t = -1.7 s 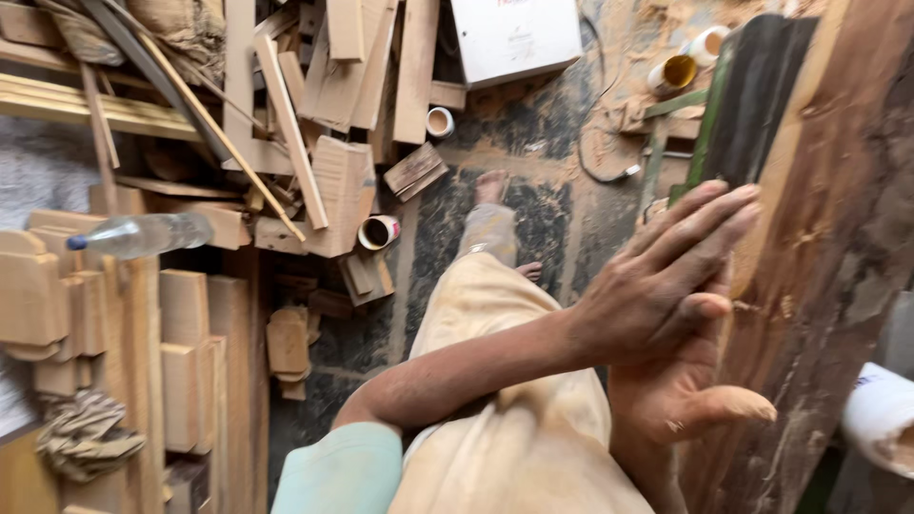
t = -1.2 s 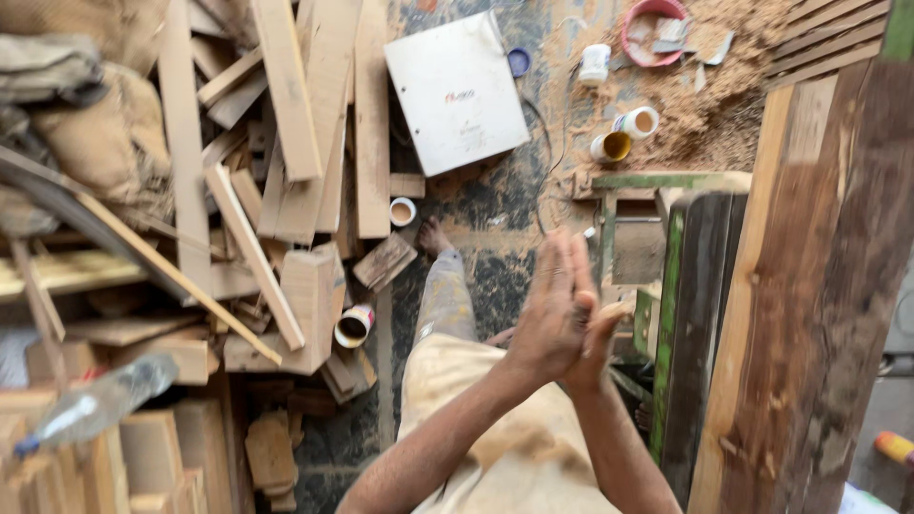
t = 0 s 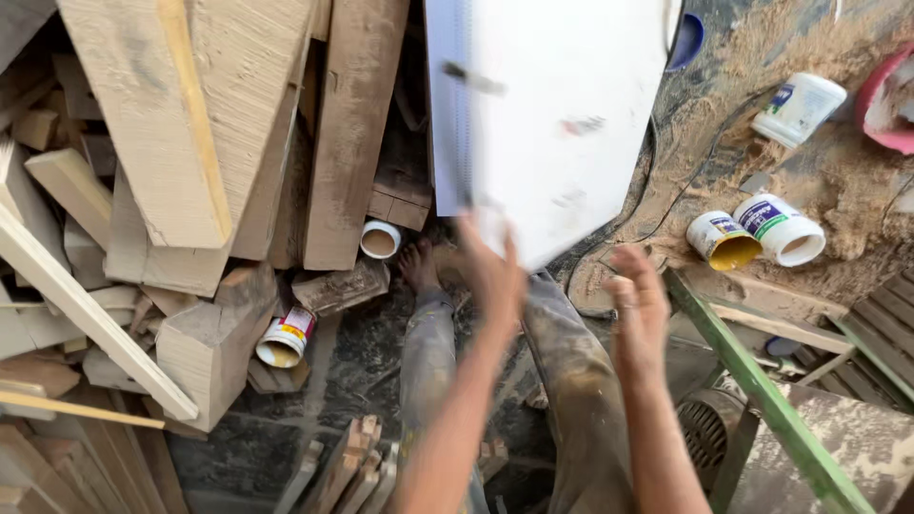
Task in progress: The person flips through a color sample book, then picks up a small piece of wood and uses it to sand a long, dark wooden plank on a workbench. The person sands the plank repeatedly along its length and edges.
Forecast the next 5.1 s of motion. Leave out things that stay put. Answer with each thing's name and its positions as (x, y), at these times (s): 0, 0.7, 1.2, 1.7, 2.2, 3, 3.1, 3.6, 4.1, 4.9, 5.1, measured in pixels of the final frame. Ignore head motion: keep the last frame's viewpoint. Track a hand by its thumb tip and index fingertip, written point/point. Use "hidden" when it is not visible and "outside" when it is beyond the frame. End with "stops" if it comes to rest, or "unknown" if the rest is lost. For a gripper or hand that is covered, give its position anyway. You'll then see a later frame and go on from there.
white laminate sample book: (550, 121) (593, 120) (624, 93) (603, 104) (585, 110) (597, 98) (595, 84) (581, 74) (562, 67) stops
small orange-brown laminate piece: hidden hidden hidden hidden hidden (654, 33) (654, 33) (617, 5) outside outside outside
left hand: (510, 230)/(481, 213) (435, 191)/(416, 196) (730, 262)/(675, 199) (702, 257)/(625, 177) (668, 223)/(596, 155) (514, 180)/(475, 157) (584, 143)/(546, 116) outside/(640, 1) (622, 12)/(616, 22) (599, 32)/outside (534, 56)/(513, 20)
right hand: (620, 281)/(621, 249) (773, 197)/(843, 165) (783, 208)/(803, 170) (731, 216)/(703, 203) (697, 219)/(677, 208) (803, 184)/(762, 192) (787, 183)/(752, 209) (732, 184)/(708, 207) (751, 153)/(730, 186) (757, 138)/(731, 163) (766, 119)/(750, 160)

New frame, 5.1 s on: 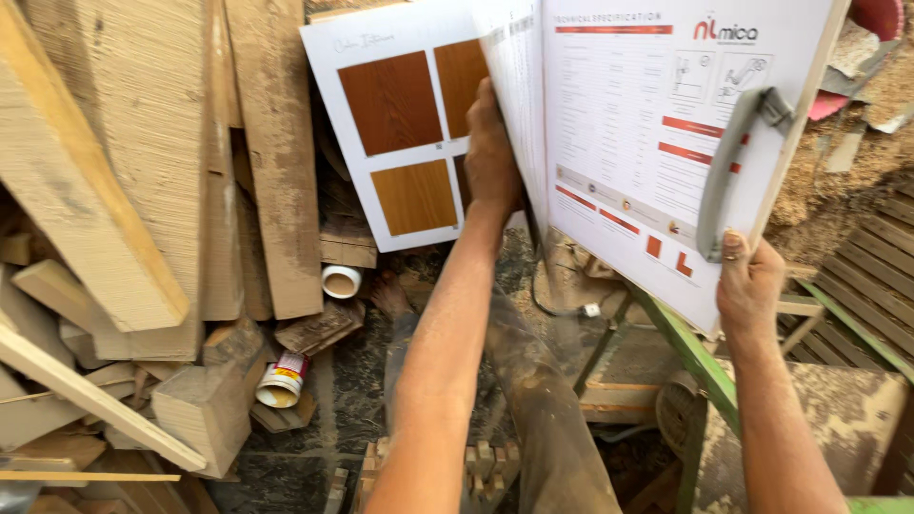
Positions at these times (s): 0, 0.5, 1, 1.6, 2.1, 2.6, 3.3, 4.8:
white laminate sample book: (540, 136) (588, 131) (608, 135) (577, 116) (665, 149) (824, 280) (825, 337) (825, 337)
small orange-brown laminate piece: (577, 62) (599, 79) (643, 84) (600, 100) outside (545, 433) outside outside
left hand: (509, 124)/(489, 86) (601, 133)/(601, 120) (636, 113)/(653, 154) (575, 62)/(596, 110) outside/(410, 44) (537, 462)/(546, 393) outside outside
right hand: (737, 230)/(720, 268) (641, 275)/(716, 199) (661, 271)/(671, 231) (599, 256)/(606, 233) (675, 257)/(685, 262) (901, 439)/outside outside outside

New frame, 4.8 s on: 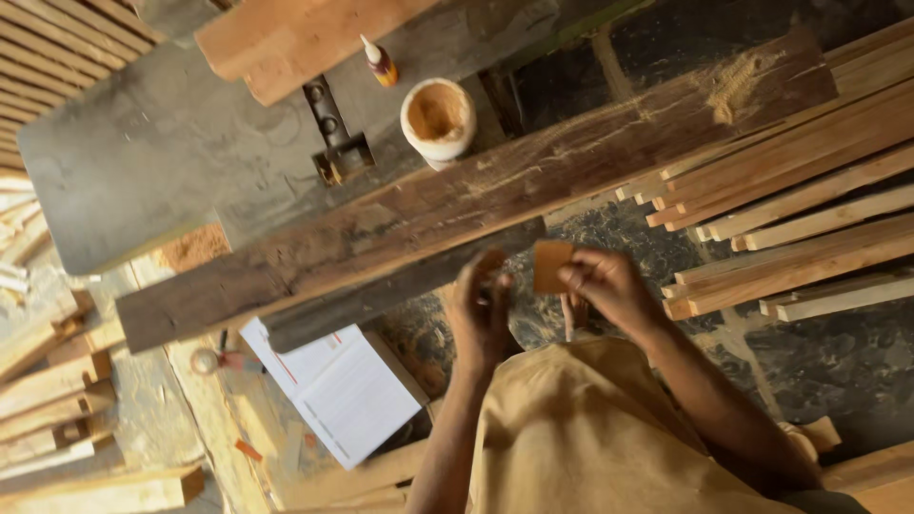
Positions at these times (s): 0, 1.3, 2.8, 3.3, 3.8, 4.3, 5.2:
small orange-brown laminate piece: (553, 267) (468, 76) hidden (468, 179) (498, 162) (488, 159) (473, 170)
left hand: (506, 279)/(492, 255) (452, 153)/(410, 78) (231, 208)/(227, 200) (232, 218)/(235, 209) (228, 220)/(233, 209) (225, 219)/(220, 206) (200, 230)/(175, 222)
right hand: (563, 277)/(562, 283) (488, 75)/(497, 88) (416, 180)/(409, 181) (488, 191)/(474, 195) (511, 172)/(496, 163) (495, 163)/(483, 154) (474, 155)/(475, 153)

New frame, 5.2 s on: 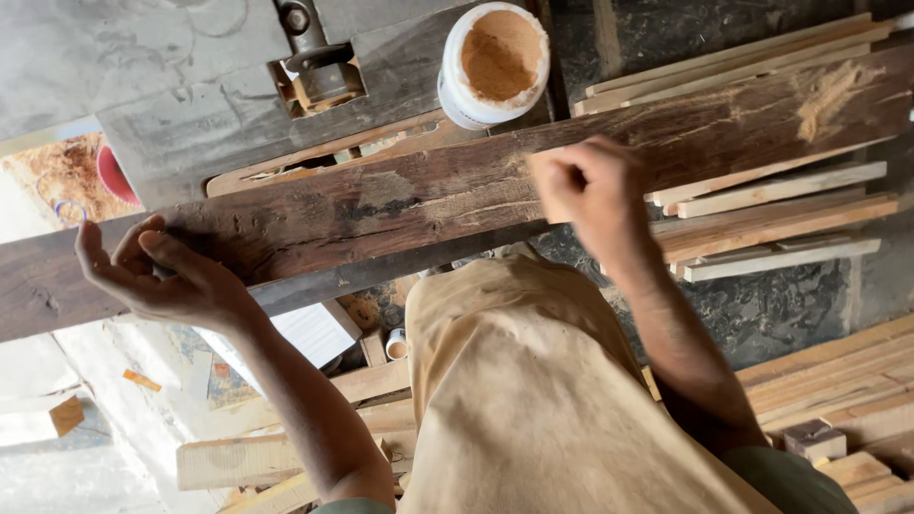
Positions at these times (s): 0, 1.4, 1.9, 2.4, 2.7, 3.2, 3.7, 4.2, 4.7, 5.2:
small orange-brown laminate piece: (547, 183) (620, 111) (595, 117) (789, 78) (903, 2) (899, 51) (790, 83) (742, 113) (777, 143) (719, 130)
left hand: (130, 239)/(83, 226) (118, 271)/(73, 248) (114, 251)/(68, 237) (119, 258)/(131, 237) (155, 256)/(167, 242) unknown
right hand: (551, 163)/(551, 158) (570, 152)/(575, 150) (597, 102)/(608, 105) (816, 59)/(813, 53) outside/(912, 2) (899, 43)/(903, 24) (818, 83)/(819, 68) (757, 116)/(757, 100) (783, 135)/(792, 116) (744, 128)/(751, 107)

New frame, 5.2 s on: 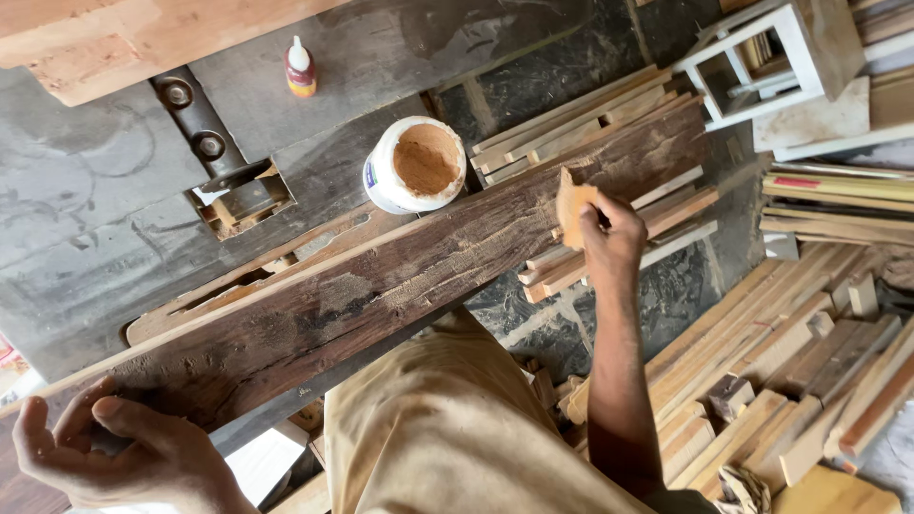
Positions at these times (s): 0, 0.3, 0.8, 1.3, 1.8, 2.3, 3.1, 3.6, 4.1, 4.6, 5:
small orange-brown laminate piece: (574, 211) (613, 178) (553, 199) (563, 193) (595, 187) (624, 168) (533, 204) (538, 174) (557, 201) (491, 215) (467, 210)
left hand: (87, 425)/(43, 419) (104, 420)/(60, 411) (89, 422)/(45, 403) (118, 401)/(66, 387) (144, 390)/(94, 376) (130, 409)/(80, 394) outside outside outside outside outside
right hand: (590, 208)/(590, 193) (614, 183)/(611, 166) (566, 215)/(563, 191) (560, 225)/(563, 204) (605, 200)/(603, 197) (624, 183)/(622, 162) (536, 211)/(534, 203) (546, 183)/(542, 171) (561, 214)/(555, 213) (499, 228)/(494, 219) (482, 223)/(474, 198)

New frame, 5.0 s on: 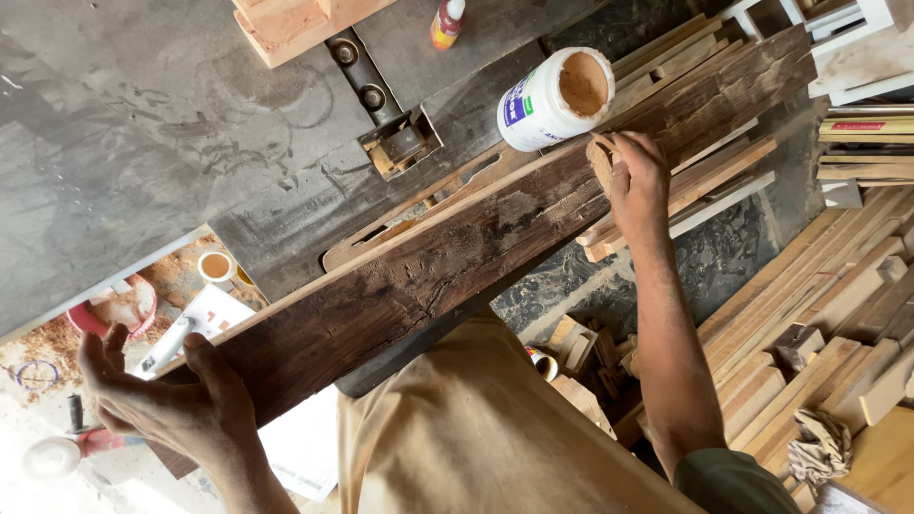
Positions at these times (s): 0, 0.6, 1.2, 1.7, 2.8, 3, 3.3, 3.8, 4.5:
small orange-brown laminate piece: (604, 148) (615, 169) (612, 132) (611, 181) (576, 160) (545, 185) (564, 194) (533, 222) (509, 216)
right hand: (619, 160)/(613, 136) (621, 185)/(625, 168) (624, 145)/(623, 135) (612, 194)/(607, 189) (589, 167)/(584, 156) (564, 194)/(558, 181) (573, 211)/(572, 198) (534, 243)/(539, 221) (535, 223)/(520, 210)

